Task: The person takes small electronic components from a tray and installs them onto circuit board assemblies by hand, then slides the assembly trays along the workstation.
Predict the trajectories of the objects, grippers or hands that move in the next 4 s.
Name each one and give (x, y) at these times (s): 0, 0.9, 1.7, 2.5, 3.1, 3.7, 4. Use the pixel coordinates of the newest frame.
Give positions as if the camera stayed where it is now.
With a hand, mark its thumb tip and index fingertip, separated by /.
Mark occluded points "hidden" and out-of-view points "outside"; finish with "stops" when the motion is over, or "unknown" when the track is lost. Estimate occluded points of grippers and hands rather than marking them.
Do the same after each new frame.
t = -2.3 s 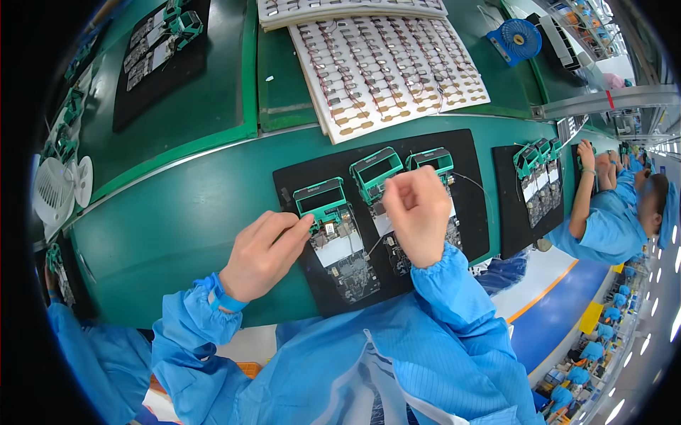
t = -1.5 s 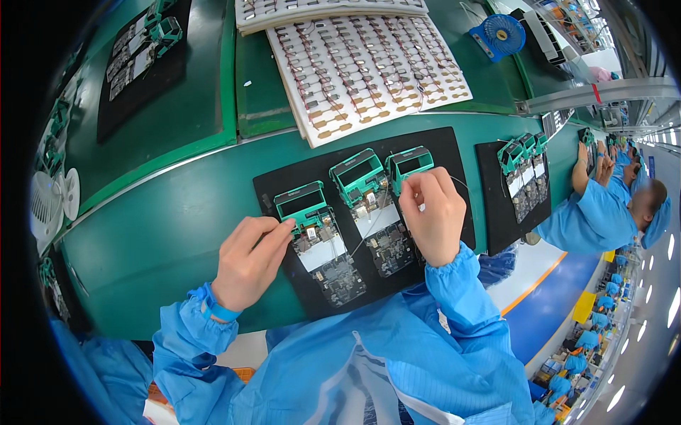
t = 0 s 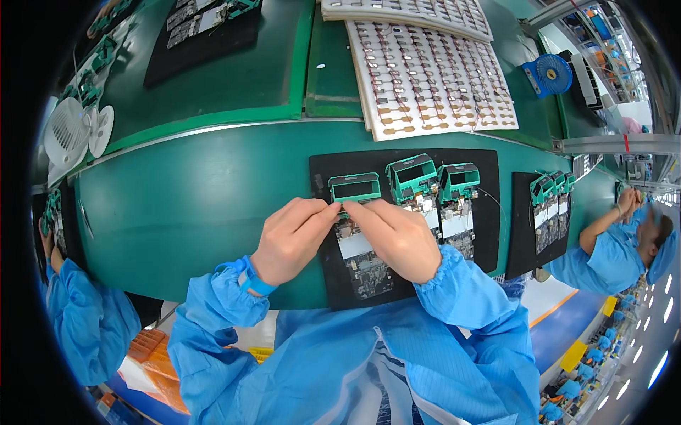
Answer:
black foam tray of circuit boards: (404, 225) (404, 225) (404, 225) (404, 225) (404, 225) (433, 216) (471, 221)
left hand: (327, 221)/(335, 206) (321, 227)/(333, 208) (321, 202)/(323, 195) (452, 328)/(464, 322) (282, 245)/(286, 224) (307, 217)/(318, 193) (359, 218)/(368, 195)
right hand: (366, 232)/(351, 208) (360, 241)/(348, 213) (373, 228)/(361, 202) (489, 295)/(496, 288) (450, 214)/(452, 191) (475, 194)/(478, 187) (519, 264)/(524, 260)

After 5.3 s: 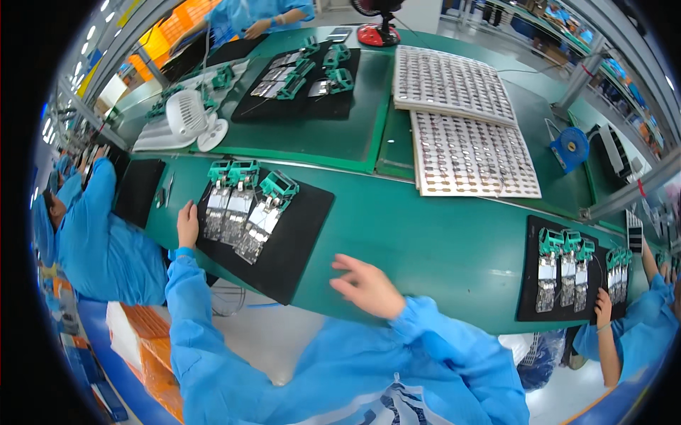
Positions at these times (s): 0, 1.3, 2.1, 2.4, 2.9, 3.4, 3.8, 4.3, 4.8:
black foam tray of circuit boards: (259, 226) (433, 266) (427, 264) stops
circuit board with green housing: (262, 218) (466, 253) (472, 257) stops
circuit board with green housing: (218, 200) (381, 263) (393, 256) stops
small wired components: hidden hidden (521, 171) (520, 169) (504, 233) (467, 246) (464, 248) (467, 257) (457, 278)
left hand: (193, 206)/(191, 200) (395, 246)/(411, 207) (416, 252)/(438, 207) (426, 233)/(436, 199) (479, 215)/(494, 196) (464, 237)/(469, 230) (461, 234)/(467, 230) (456, 246)/(470, 233) (439, 283)/(457, 270)
right hand: (335, 284)/(337, 259) (473, 242)/(472, 210) (522, 170)/(527, 170) (525, 171)/(527, 170) (512, 227)/(508, 229) (466, 257)/(462, 259) (467, 254)/(462, 255) (475, 258)/(468, 260) (475, 269)/(459, 271)

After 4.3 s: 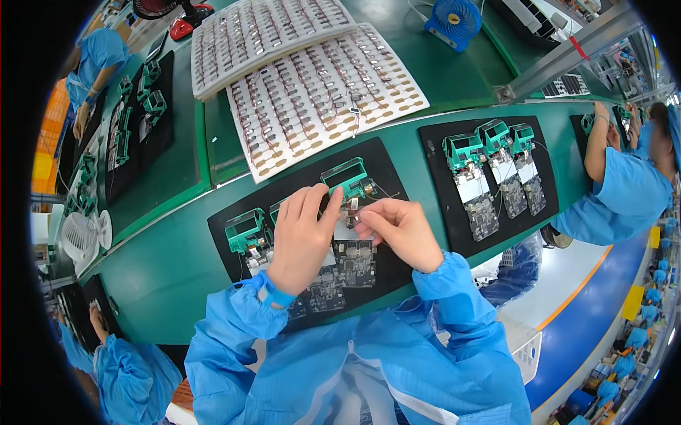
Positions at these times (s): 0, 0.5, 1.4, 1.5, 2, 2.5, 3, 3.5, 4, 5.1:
small wired components: (354, 217) (338, 265) (298, 245) (298, 244) (307, 242) (309, 263) (255, 249) (254, 244) (261, 241) (262, 240)
left hand: (332, 215)/(338, 193) (322, 278)/(328, 261) (282, 242)/(281, 230) (282, 241)/(281, 230) (283, 249)/(287, 228) (274, 262)/(281, 236) (240, 249)/(236, 241) (240, 248)/(238, 243) (244, 253)/(244, 243) (240, 245)/(237, 239)
right hand: (364, 216)/(359, 219) (351, 248)/(337, 255) (309, 261)/(309, 255) (309, 258)/(310, 253) (317, 247)/(315, 240) (319, 270)/(321, 267) (260, 264)/(265, 262) (286, 250)/(280, 238) (350, 194)/(352, 196) (309, 220)/(314, 219)

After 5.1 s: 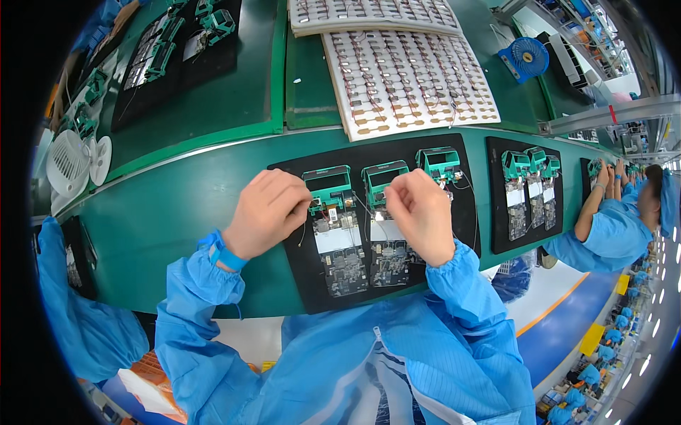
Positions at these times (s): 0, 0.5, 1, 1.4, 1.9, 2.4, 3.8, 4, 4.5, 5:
black foam tray of circuit boards: (378, 221) (378, 221) (401, 210) (482, 207) (508, 203) stops
black foam tray of circuit boards: (147, 64) (147, 64) (147, 64) (147, 64) (147, 64) (168, 67) (336, 223) stops
circuit board with green housing: (436, 200) (436, 200) (444, 199) (504, 194) (527, 192) hidden hidden hidden hidden hidden
circuit board with green housing: (337, 234) (337, 234) (353, 219) (457, 210) (494, 205) stops
circuit board with green housing: hidden hidden hidden hidden hidden hidden (261, 237) (261, 237) (268, 235) (284, 245)
small wired components: (315, 205) (321, 192) (321, 192) hidden hidden hidden hidden hidden hidden hidden
left hand: (301, 206)/(305, 197) (324, 246)/(331, 233) (290, 233)/(296, 206) (405, 230)/(401, 200) (191, 117)/(190, 99) (127, 106)/(119, 117) (342, 312)/(345, 303) (302, 297)/(307, 284) (254, 214)/(248, 175) (259, 228)/(262, 184)
right hand: (389, 193)/(396, 193) (352, 251)/(356, 241) (493, 281)/(496, 284) (496, 281)/(496, 279) (493, 277)/(493, 281) (234, 134)/(234, 124) (408, 182)/(419, 187) (440, 146)/(445, 155) (469, 90)/(471, 90) (486, 86)/(478, 82)

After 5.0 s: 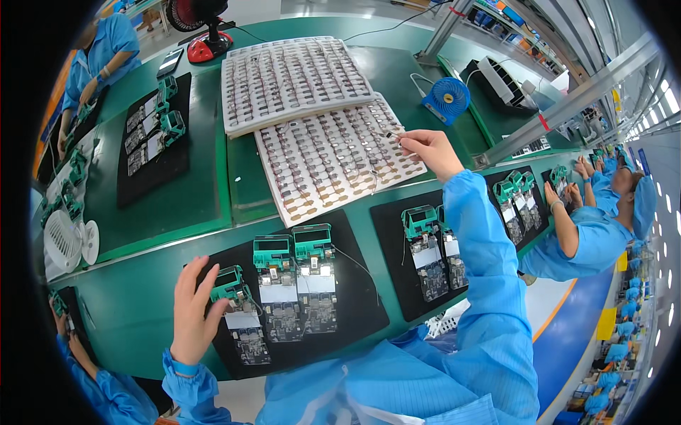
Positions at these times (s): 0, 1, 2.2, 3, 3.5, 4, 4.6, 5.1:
small wired components: (392, 136) (309, 274) (310, 264) (281, 279) (275, 272) (298, 306) (241, 284) (245, 284)
left hand: (221, 304)/(216, 269) (299, 280)/(303, 269) (289, 265)/(301, 250) (268, 275)/(271, 263) (258, 261)/(259, 252) (246, 279)/(261, 255) (215, 299)/(213, 289) (216, 297)/(216, 290)
right hand: (404, 141)/(398, 138) (321, 287)/(310, 286) (324, 270)/(318, 261) (291, 287)/(284, 279) (276, 284)/(275, 278) (287, 302)/(285, 294) (234, 303)/(237, 299) unknown

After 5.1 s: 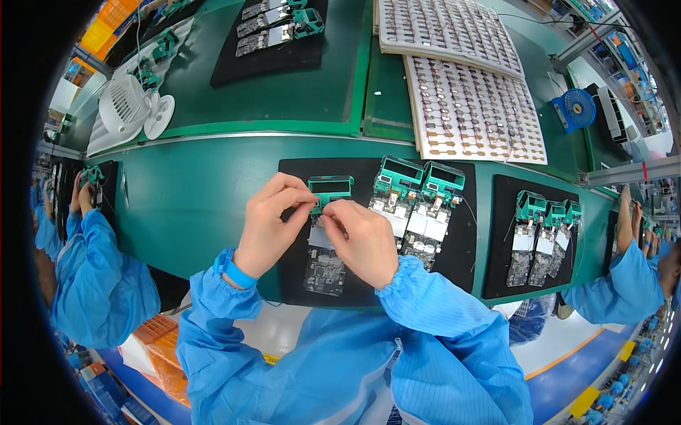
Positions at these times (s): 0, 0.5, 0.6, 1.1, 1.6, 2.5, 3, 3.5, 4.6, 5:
black foam tray of circuit boards: (377, 234) (377, 234) (377, 234) (377, 234) (377, 234) (377, 234) (377, 234) (416, 233) (505, 239) (505, 235)
circuit board with green housing: (327, 236) (327, 236) (327, 236) (327, 236) (327, 236) (327, 236) (327, 236) (379, 236) (522, 237) (522, 235)
small wired components: (318, 208) (316, 210) (316, 210) (304, 207) (301, 202) (311, 198) (311, 198) (311, 198) hidden hidden
left hand: (308, 207)/(313, 200) (307, 210)/(312, 201) (308, 209)/(313, 200) (295, 217)/(315, 203) (294, 214)/(311, 201) (291, 202)/(293, 195) (272, 239)/(273, 237) (317, 242)/(318, 239) (460, 236)/(463, 233) (469, 247)/(471, 243)

